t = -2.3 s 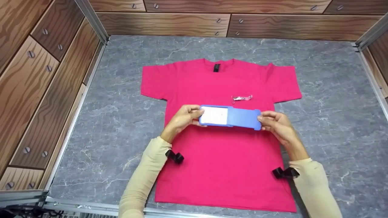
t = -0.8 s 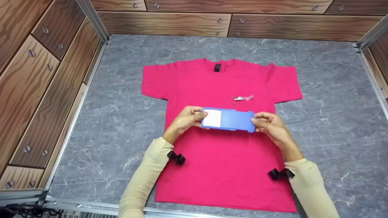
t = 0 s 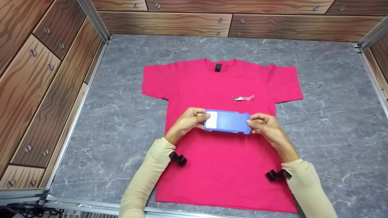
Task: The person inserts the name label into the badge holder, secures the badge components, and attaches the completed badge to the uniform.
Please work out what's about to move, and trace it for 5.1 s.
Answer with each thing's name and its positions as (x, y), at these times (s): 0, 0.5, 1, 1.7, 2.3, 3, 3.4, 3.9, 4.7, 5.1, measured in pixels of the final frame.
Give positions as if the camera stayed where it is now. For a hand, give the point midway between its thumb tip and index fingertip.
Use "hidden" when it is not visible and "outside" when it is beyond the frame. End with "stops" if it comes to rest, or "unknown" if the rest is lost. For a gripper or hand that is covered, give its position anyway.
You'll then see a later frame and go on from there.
blue badge holder: (227, 122) (227, 122) (227, 122) (228, 123) (228, 124) (223, 119) (217, 115) stops
metal badge clip with pin and clear strap: (242, 98) (242, 98) (242, 98) (242, 98) (242, 98) (242, 98) (242, 98) (240, 99) (240, 102) (245, 106)
left hand: (217, 120) (218, 120) (217, 120) (220, 122) (222, 122) (217, 118) (213, 114) stops
right hand: (252, 124) (251, 124) (249, 123) (249, 125) (248, 127) (243, 123) (249, 109) (248, 104) (242, 107) (248, 108)

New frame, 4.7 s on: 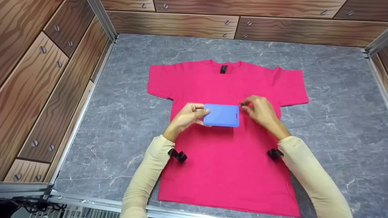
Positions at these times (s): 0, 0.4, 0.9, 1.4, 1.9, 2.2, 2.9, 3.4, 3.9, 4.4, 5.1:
blue badge holder: (221, 115) (222, 115) (222, 117) (223, 117) (223, 117) (224, 120) (231, 128) (232, 126) (232, 130) (231, 133) (234, 135)
metal badge clip with pin and clear strap: (244, 104) (250, 108) (255, 109) (253, 111) (252, 112) (251, 112) (241, 115) (236, 121) (233, 122) (226, 126) (223, 121)
left hand: (217, 115) (217, 114) (217, 115) (218, 116) (219, 116) (221, 119) (228, 125) (232, 125) (234, 127) stops
right hand: (247, 109) (253, 111) (259, 113) (257, 115) (254, 116) (253, 116) (243, 121) (242, 120) (243, 123) (239, 128) (235, 132)

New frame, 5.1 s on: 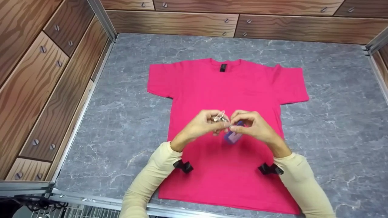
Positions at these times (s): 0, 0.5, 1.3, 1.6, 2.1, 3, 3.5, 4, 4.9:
blue badge holder: (234, 133) (232, 137) (243, 144) (238, 143) (235, 141) (229, 142) (228, 145) (228, 147) (227, 149)
metal badge clip with pin and clear strap: (222, 119) (223, 121) (224, 122) (224, 120) (226, 113) (227, 119) (228, 121) (229, 122) (228, 124)
left hand: (234, 128) (231, 125) (229, 123) (229, 120) (228, 116) (229, 117) (228, 119) stops
right hand: (234, 130) (232, 131) (234, 130) (233, 128) (233, 125) (235, 122) (235, 118) (234, 120) (234, 121)

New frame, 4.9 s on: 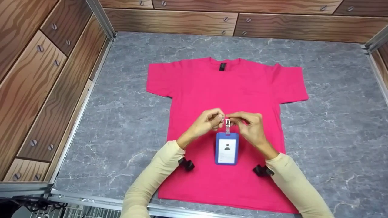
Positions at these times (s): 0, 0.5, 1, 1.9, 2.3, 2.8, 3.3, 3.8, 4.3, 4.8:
blue badge holder: (227, 149) (227, 149) (228, 149) (255, 134) (259, 125) (258, 121) (258, 120) (256, 120) stops
metal badge clip with pin and clear strap: (228, 124) (228, 124) (229, 124) (255, 109) (254, 102) (250, 100) (250, 98) (246, 98) stops
left hand: (229, 122) (229, 122) (229, 122) (239, 100) (243, 97) (243, 96) (241, 95) (243, 95) (242, 94) (240, 95)
right hand: (233, 120) (234, 120) (235, 120) (258, 104) (257, 98) (255, 97) (254, 96) (251, 96) (251, 96) (247, 95)

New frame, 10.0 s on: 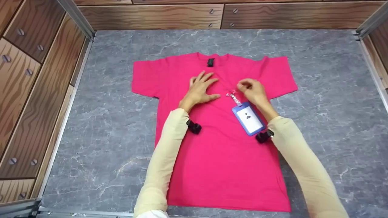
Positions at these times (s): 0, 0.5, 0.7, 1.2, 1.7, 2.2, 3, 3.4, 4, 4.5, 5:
blue badge holder: (248, 119) (248, 119) (248, 119) (248, 119) (248, 119) (248, 119) (244, 115) (243, 115) (242, 116) (233, 117) (231, 117)
metal badge clip with pin and clear strap: (234, 97) (234, 97) (234, 97) (231, 95) (232, 93) (234, 94) (231, 95) (230, 95) (230, 95) (227, 94) (226, 95)
left hand: (224, 92) (219, 88) (219, 88) (230, 95) (221, 91) (229, 100) (227, 96) (226, 95) (228, 97) (228, 94) (227, 93)
right hand: (242, 89) (246, 86) (247, 88) (234, 95) (236, 90) (238, 92) (235, 92) (236, 93) (235, 93) stops

